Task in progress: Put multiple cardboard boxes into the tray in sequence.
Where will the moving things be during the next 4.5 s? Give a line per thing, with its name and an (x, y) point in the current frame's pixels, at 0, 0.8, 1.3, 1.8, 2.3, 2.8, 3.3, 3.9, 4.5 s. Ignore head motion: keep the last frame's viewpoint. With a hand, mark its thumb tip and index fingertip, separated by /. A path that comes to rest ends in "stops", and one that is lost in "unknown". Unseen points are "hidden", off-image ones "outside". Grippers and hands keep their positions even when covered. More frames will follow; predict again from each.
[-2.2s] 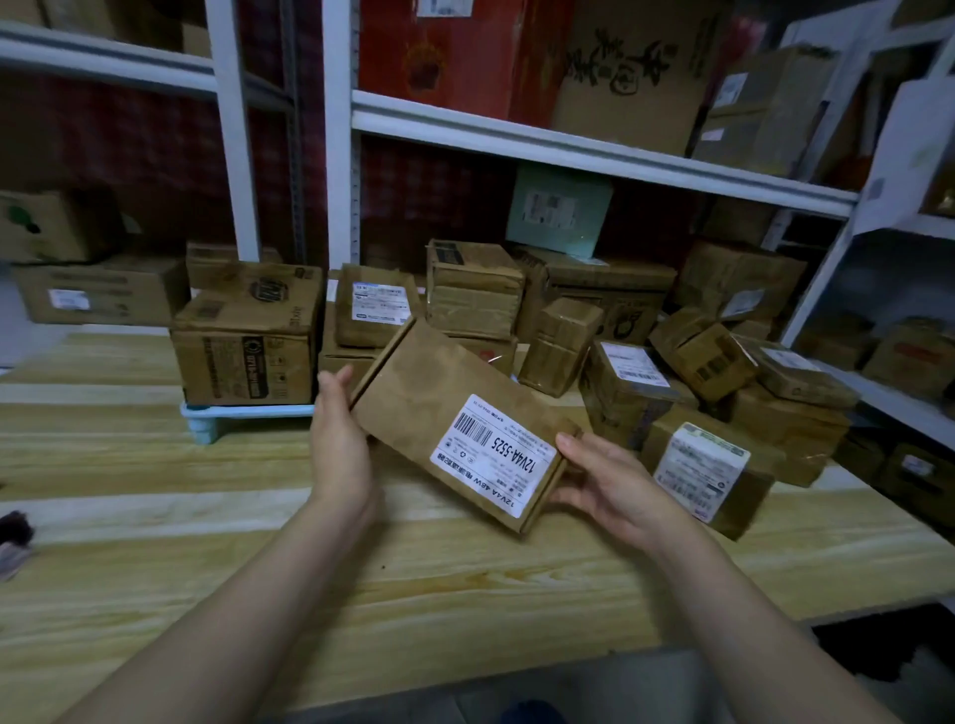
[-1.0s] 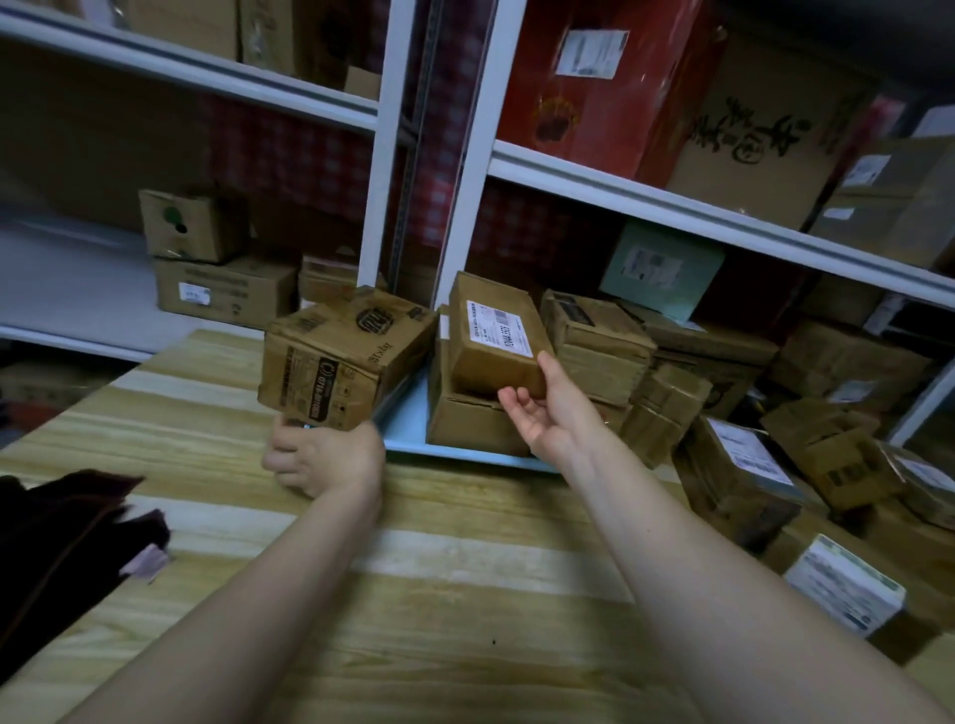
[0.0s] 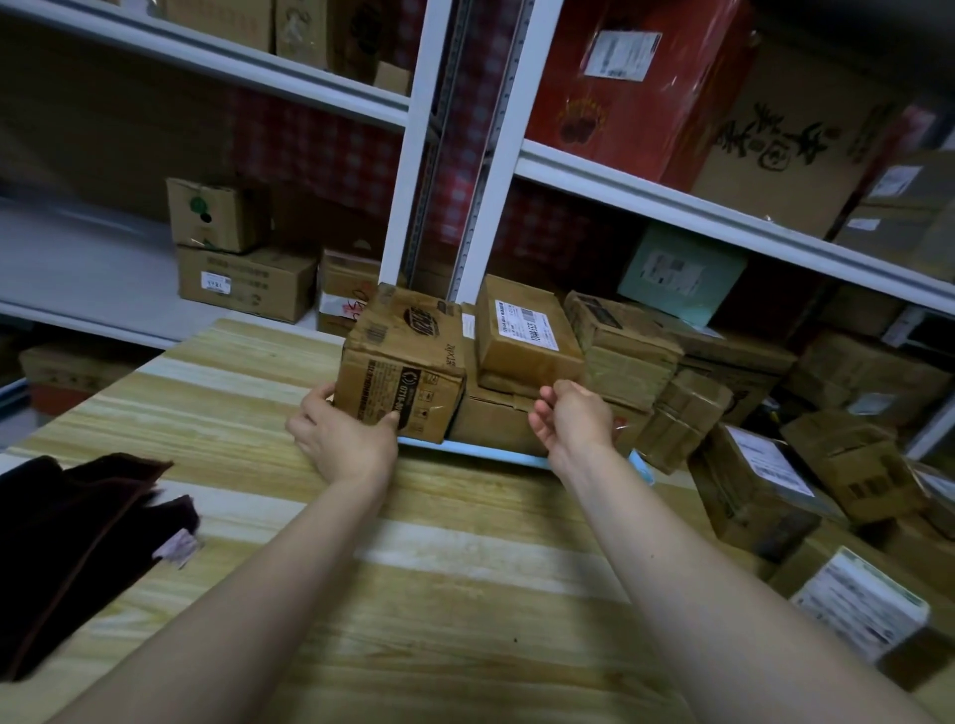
box with green-edged white label: (865, 605) (865, 605) (865, 605) (770, 569) (716, 545) (699, 569) stops
Kinbata cardboard box: (761, 490) (761, 490) (761, 490) (761, 490) (766, 480) (751, 473) (752, 480) (789, 470) (803, 390)
left hand: (394, 414)/(333, 386) (513, 497)/(517, 481) (745, 607)/(715, 558) (738, 575)/(696, 523) (695, 578)/(651, 509) (698, 579)/(650, 510) (643, 541)/(674, 522) (755, 460)/(749, 460) (754, 416)/(736, 393)
right hand: (557, 387)/(551, 379) (638, 458)/(629, 450) outside (890, 573)/(873, 563) (851, 509)/(847, 527) (796, 497)/(797, 514) (801, 523)/(792, 526) (850, 538)/(835, 534) (881, 479)/(869, 451)

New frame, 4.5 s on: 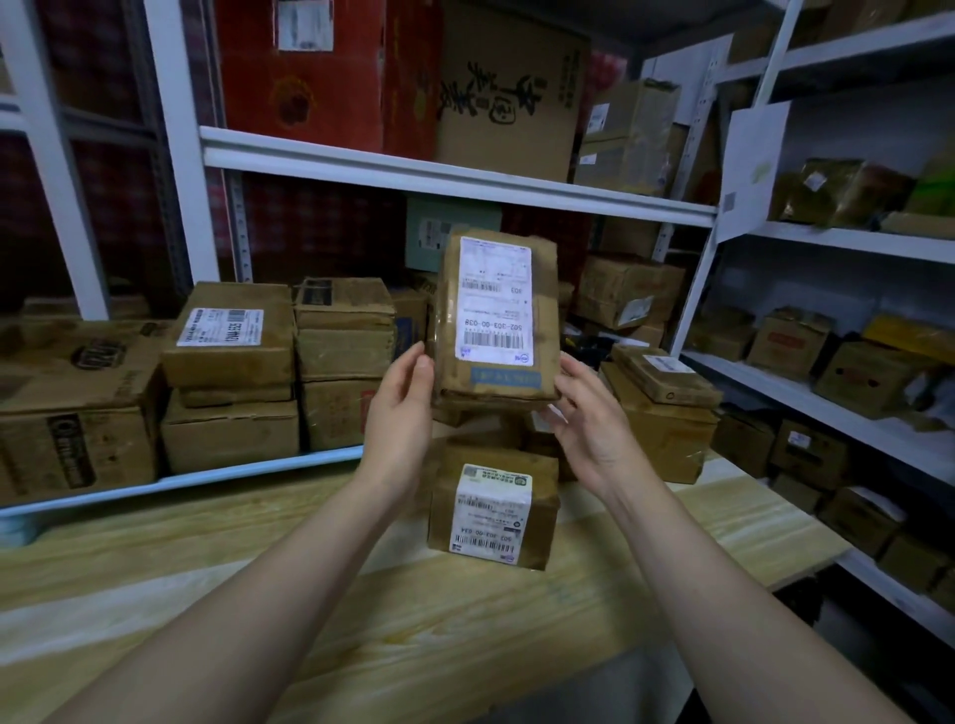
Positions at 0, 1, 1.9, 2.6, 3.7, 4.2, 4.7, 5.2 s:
Kinbata cardboard box: (497, 316) (334, 408) (313, 425) (307, 459) (347, 463) (325, 480) (305, 455) (305, 448)
left hand: (421, 355)/(420, 337) (218, 415)/(213, 390) (130, 452)/(123, 428) (125, 482)/(145, 478) (147, 481)/(211, 495) (144, 469)/(196, 472) (135, 490)/(176, 480) (119, 477)/(162, 443)
right hand: (548, 376)/(545, 354) (421, 367)/(386, 391) (397, 414)/(386, 417) (396, 432)/(354, 449) (427, 448)/(402, 451) (413, 456)/(401, 444) (401, 453)/(404, 436) (404, 431)/(383, 431)

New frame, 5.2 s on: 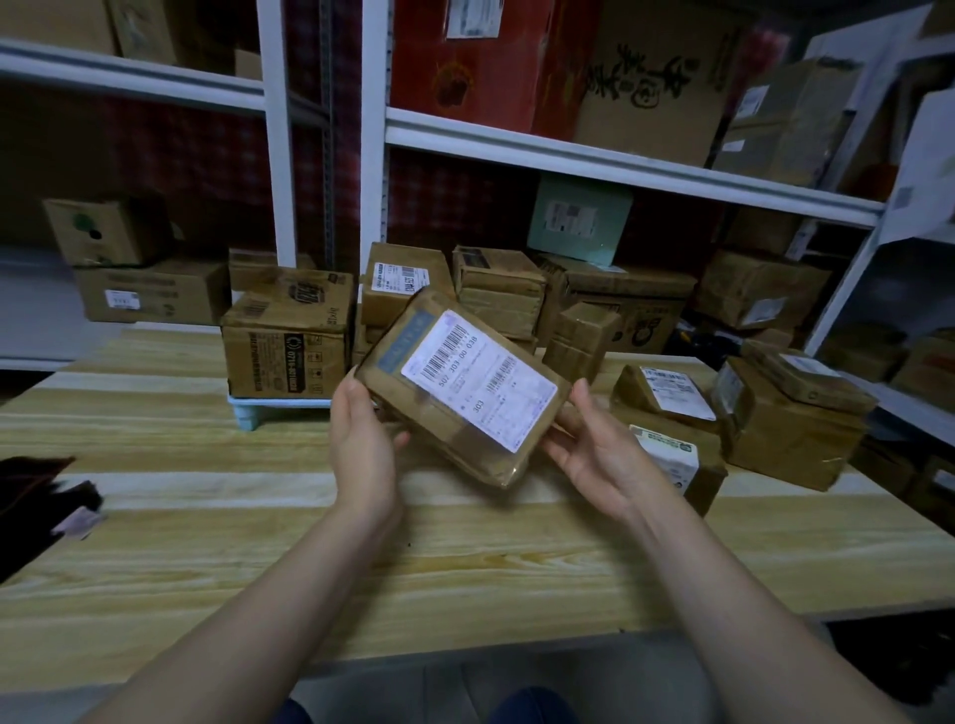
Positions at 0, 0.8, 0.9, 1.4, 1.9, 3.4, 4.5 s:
Kinbata cardboard box: (463, 388) (478, 388) (474, 392) (444, 398) (468, 387) (350, 278) (293, 261)
left hand: (350, 380)/(372, 362) (373, 373)/(392, 364) (360, 377)/(383, 365) (349, 391)/(363, 383) (395, 380)/(381, 349) (254, 271)/(231, 239) (558, 437)/(556, 415)
right hand: (568, 378)/(539, 380) (553, 402)/(544, 395) (551, 411)/(559, 386) (537, 422)/(542, 392) (522, 407)/(532, 386) (328, 295)/(361, 266) (642, 357)/(628, 350)

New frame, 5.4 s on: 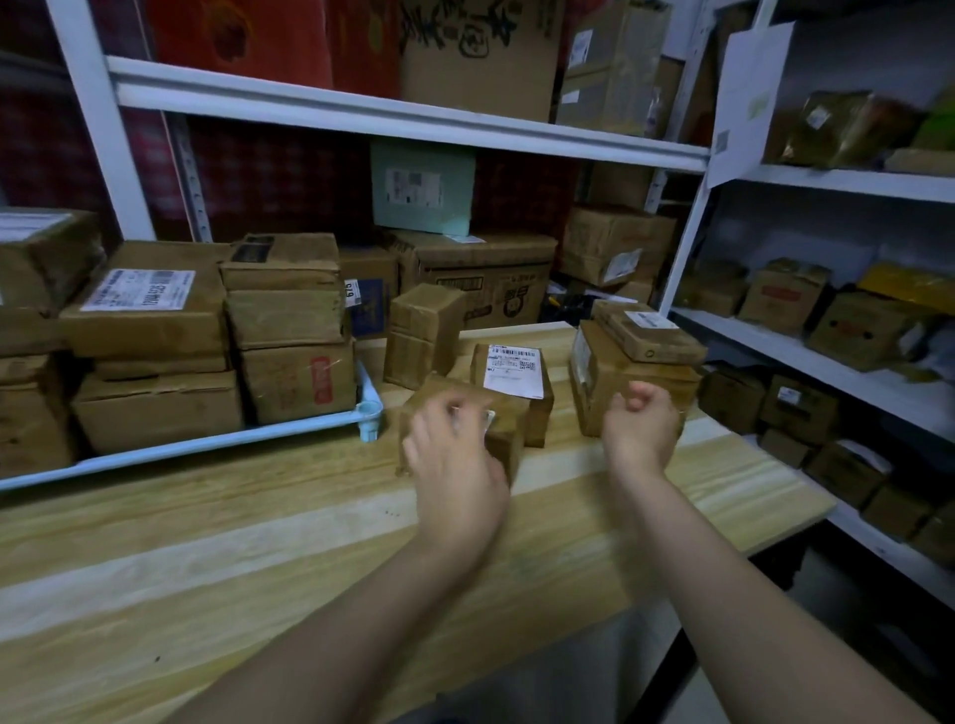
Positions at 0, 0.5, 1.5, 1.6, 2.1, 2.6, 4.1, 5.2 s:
box with green-edged white label: (466, 425) (465, 430) (463, 446) stops
thin stained box with small label: (649, 331) (643, 332) (508, 324) (495, 340) (455, 354) (437, 344) (450, 364) (447, 377)
left hand: (476, 459)/(488, 405) (540, 456)/(552, 434) (455, 352)/(425, 320) (415, 339)/(373, 306) (331, 347)/(334, 338) (300, 366)/(303, 339) (330, 384)/(320, 367) (298, 397)/(311, 374)
right hand: (620, 392)/(632, 381) (619, 362)/(650, 335) (561, 386)/(583, 374) (553, 402)/(573, 387) (540, 369)/(549, 349) (528, 350)/(530, 326) (538, 362)/(534, 348) (550, 349)/(516, 351)

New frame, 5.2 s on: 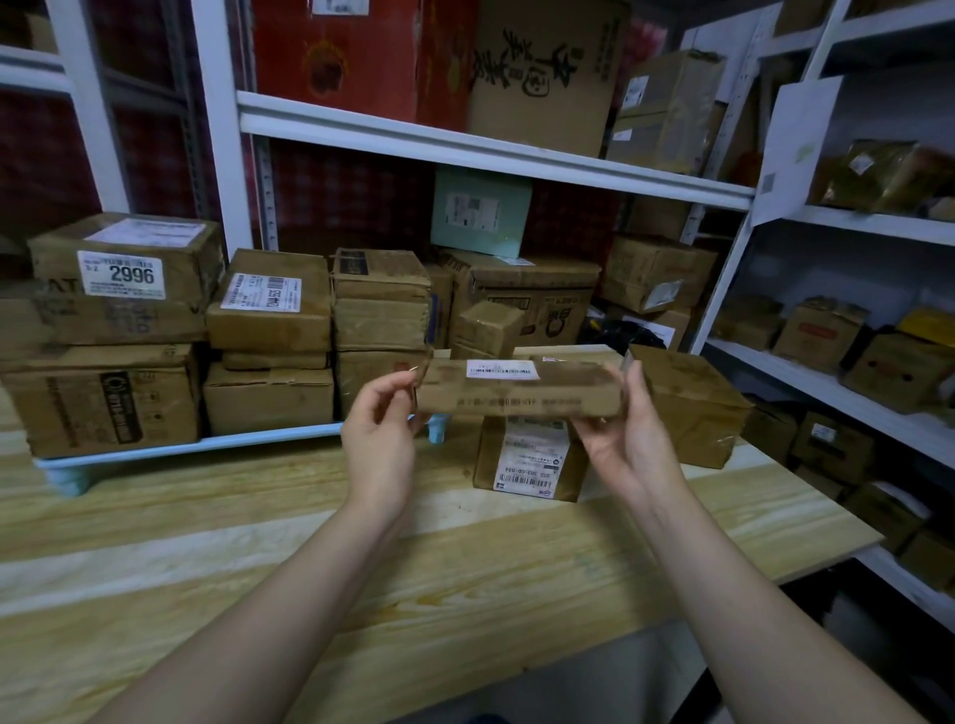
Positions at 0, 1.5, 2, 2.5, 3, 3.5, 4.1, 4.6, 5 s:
thin stained box with small label: (518, 388) (459, 400) (424, 391) (298, 302) (264, 277) stops
left hand: (401, 395)/(417, 376) (368, 425)/(355, 393) (324, 405)/(298, 380) (253, 444)/(247, 418) (235, 450)/(233, 419) (257, 458)/(237, 423) (499, 493)/(482, 473) (600, 534)/(509, 469) (596, 537)/(508, 471)
right hand: (625, 368)/(592, 368) (547, 416)/(545, 373) (510, 408)/(514, 385) (365, 347)/(362, 348) (291, 304)/(310, 300) (344, 323)/(342, 303) (631, 388)/(637, 386) (661, 412)/(725, 385) (640, 401)/(706, 394)

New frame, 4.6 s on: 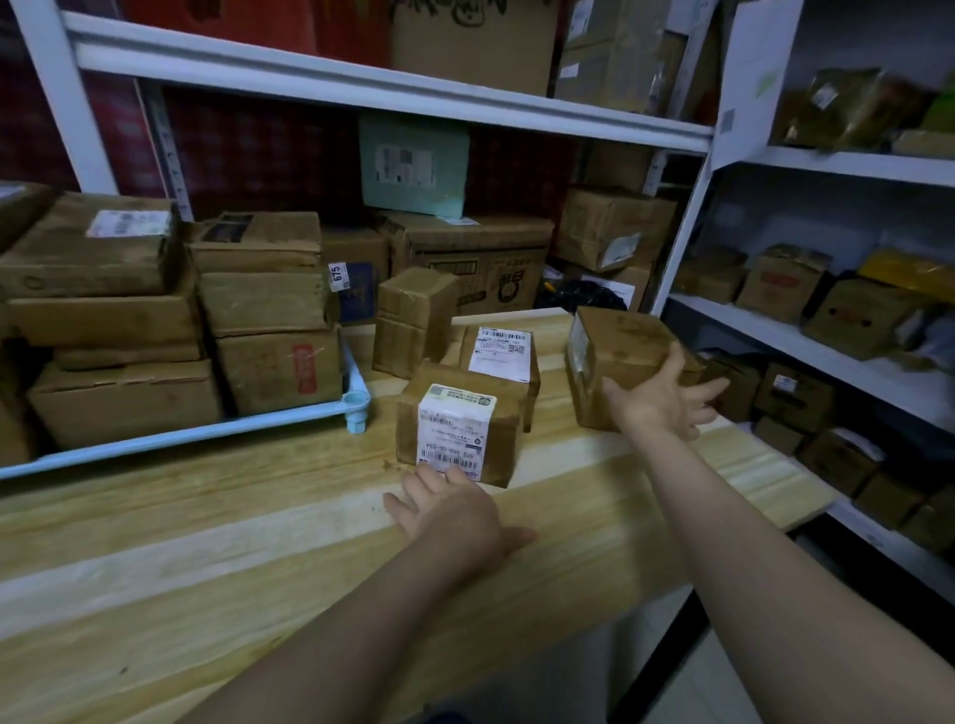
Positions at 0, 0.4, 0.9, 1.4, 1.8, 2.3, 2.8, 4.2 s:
taped box with yellow-marked label: (630, 363) (631, 363) (573, 299) (394, 248) (258, 326) (307, 386) (302, 399) (314, 423)
left hand: (533, 526)/(435, 459) (529, 529)/(435, 461) (528, 521)/(431, 462) (214, 317)/(245, 325) outside/(33, 329) (49, 391)/(67, 392) (79, 403)/(54, 369) (23, 422)/(48, 403)
right hand: (605, 382)/(674, 348) (583, 371)/(655, 358) (613, 329)/(650, 328) (473, 294)/(461, 282) (316, 337)/(326, 341) (411, 388)/(364, 391) (393, 416)/(379, 414) (427, 415)/(399, 409)

